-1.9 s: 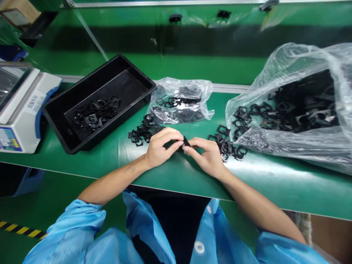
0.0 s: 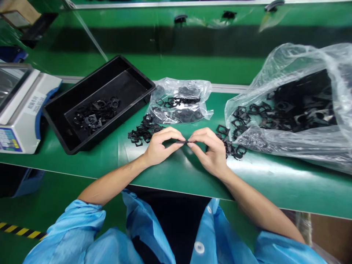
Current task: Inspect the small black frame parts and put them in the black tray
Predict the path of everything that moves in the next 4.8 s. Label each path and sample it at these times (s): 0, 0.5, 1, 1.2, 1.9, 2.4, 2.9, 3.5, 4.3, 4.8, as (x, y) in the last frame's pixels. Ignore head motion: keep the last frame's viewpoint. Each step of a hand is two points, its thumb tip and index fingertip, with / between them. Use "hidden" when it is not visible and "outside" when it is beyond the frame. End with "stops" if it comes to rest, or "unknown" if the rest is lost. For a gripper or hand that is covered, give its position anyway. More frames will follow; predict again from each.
small black plastic frame: (185, 142) (184, 141) (186, 141) (186, 140) (186, 142) (186, 139) (186, 143) (93, 103) hidden hidden
left hand: (184, 144)/(184, 141) (183, 142)/(184, 141) (182, 142)/(184, 141) (182, 142)/(184, 140) (183, 144)/(184, 144) (184, 144)/(182, 136) (183, 142)/(186, 140) (97, 106)/(101, 104) (140, 137)/(146, 133) (175, 141)/(177, 141)
right hand: (188, 143)/(187, 143) (188, 144)/(186, 144) (187, 144)/(189, 136) (188, 144)/(187, 139) (189, 144)/(188, 147) (191, 141)/(191, 142) (183, 142)/(189, 142) (178, 148)/(176, 149) (221, 143)/(216, 137) (216, 145)/(215, 143)

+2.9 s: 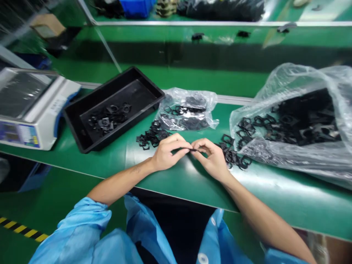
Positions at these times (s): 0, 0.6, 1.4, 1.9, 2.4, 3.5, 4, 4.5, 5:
small black plastic frame: (193, 150) (112, 109) hidden hidden hidden hidden hidden hidden hidden
thin black plastic ring frame: hidden hidden hidden (185, 149) (195, 145) (197, 143) (196, 143) stops
small black plastic frame: hidden hidden hidden (226, 155) (225, 159) (200, 145) (198, 145) stops
left hand: (190, 149)/(193, 148) (115, 112)/(118, 110) (150, 142)/(156, 139) (183, 148)/(185, 148) (198, 146)/(195, 143) (193, 144)/(193, 140) stops
right hand: (191, 150)/(195, 150) (185, 155)/(183, 156) (227, 153)/(221, 147) (222, 155)/(220, 152) (222, 156)/(219, 158) (202, 142)/(204, 142) (199, 145)/(202, 145) (199, 147)/(201, 146) (198, 148)/(200, 146)

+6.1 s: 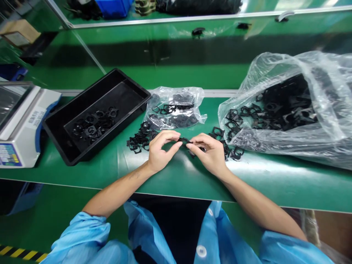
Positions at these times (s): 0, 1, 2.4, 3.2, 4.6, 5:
thin black plastic ring frame: (184, 141) (185, 142) (185, 145) (186, 143) (186, 148) (186, 147)
left hand: (181, 142)/(180, 139) (182, 143)/(178, 142) (183, 144)/(182, 143) (183, 143)/(181, 141) (185, 152)/(183, 147) (184, 147)/(181, 145)

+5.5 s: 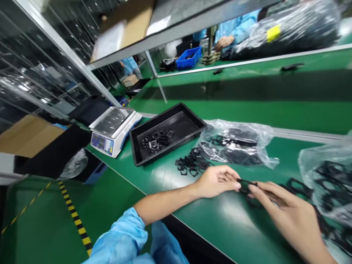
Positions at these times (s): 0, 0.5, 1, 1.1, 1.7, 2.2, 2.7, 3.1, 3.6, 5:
thin black plastic ring frame: (246, 186) (246, 189) (246, 198) (245, 196) (245, 195) (242, 191) (242, 192) (242, 193) (243, 196) (240, 193)
small black plastic frame: (247, 187) (246, 190) (247, 200) (246, 196) (246, 196) (242, 192) (243, 193) (243, 194) (244, 196) (240, 194)
left hand: (248, 188)/(237, 180) (250, 191)/(237, 188) (245, 199)/(243, 191) (245, 198)/(237, 189) (245, 198)/(236, 191) (242, 191)/(234, 183) (242, 192)/(234, 184) (241, 193)/(237, 186) (242, 199)/(239, 194) (240, 187)/(234, 186)
right hand: (250, 186)/(250, 188) (251, 186)/(243, 184) (249, 196)/(244, 186) (243, 201)/(242, 186) (247, 199)/(242, 201) (247, 193)/(243, 197) (248, 193)/(242, 197) (247, 193)/(241, 198) (246, 193)/(243, 198) (245, 193)/(244, 190)

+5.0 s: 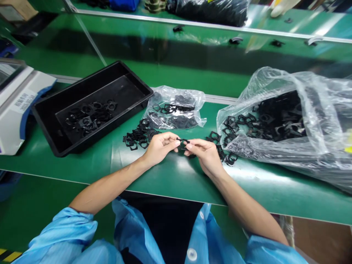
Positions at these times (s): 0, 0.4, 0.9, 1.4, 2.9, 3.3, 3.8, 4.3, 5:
thin black plastic ring frame: (183, 145) (183, 145) (180, 144) (183, 147) (94, 107) hidden hidden hidden hidden
small black plastic frame: (183, 146) (183, 146) (180, 145) (184, 147) (94, 107) hidden hidden hidden hidden
small black plastic frame: hidden hidden hidden hidden (192, 156) (184, 151) (185, 149) (186, 150) (188, 141)
thin black plastic ring frame: hidden hidden hidden hidden hidden hidden hidden (164, 132) (177, 134)
left hand: (183, 141)/(179, 141) (184, 143)/(181, 142) (183, 142)/(180, 138) (184, 143)/(179, 140) (87, 100)/(85, 94) (156, 140)/(158, 137) (162, 139)/(162, 138) (162, 129)/(163, 132) (176, 131)/(174, 128)
right hand: (186, 144)/(186, 143) (185, 145)/(188, 144) (179, 155)/(177, 144) (181, 152)/(180, 143) (192, 162)/(189, 155) (181, 154)/(181, 151) (186, 149)/(181, 150) (189, 146)/(182, 146) (190, 140)/(191, 140)

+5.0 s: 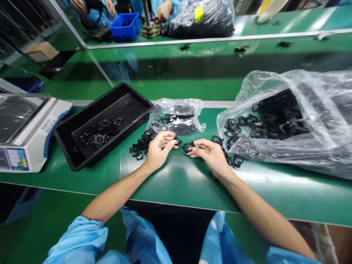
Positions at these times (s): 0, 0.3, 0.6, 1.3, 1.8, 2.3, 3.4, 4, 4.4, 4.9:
small black plastic frame: (189, 147) (187, 149) (187, 146) (185, 149) (185, 151) stops
thin black plastic ring frame: (177, 142) (177, 145) (176, 144) (182, 148) (183, 149) (183, 151) stops
left hand: (176, 139)/(174, 137) (176, 143)/(175, 139) (174, 142)/(173, 139) (179, 146)/(177, 145) (179, 146)/(179, 146) (180, 149)/(180, 149) (180, 150)/(178, 149) (179, 151)/(181, 151) (179, 151)/(182, 151) (181, 152)/(180, 152)
right hand: (189, 147)/(192, 146) (189, 145)/(189, 148) (190, 144)/(192, 146) (186, 153)/(189, 152) (185, 154)/(189, 153) (184, 156)/(188, 154) (186, 153)/(187, 154) (187, 153)/(193, 153) (189, 148)/(190, 148) (189, 153)/(187, 153)

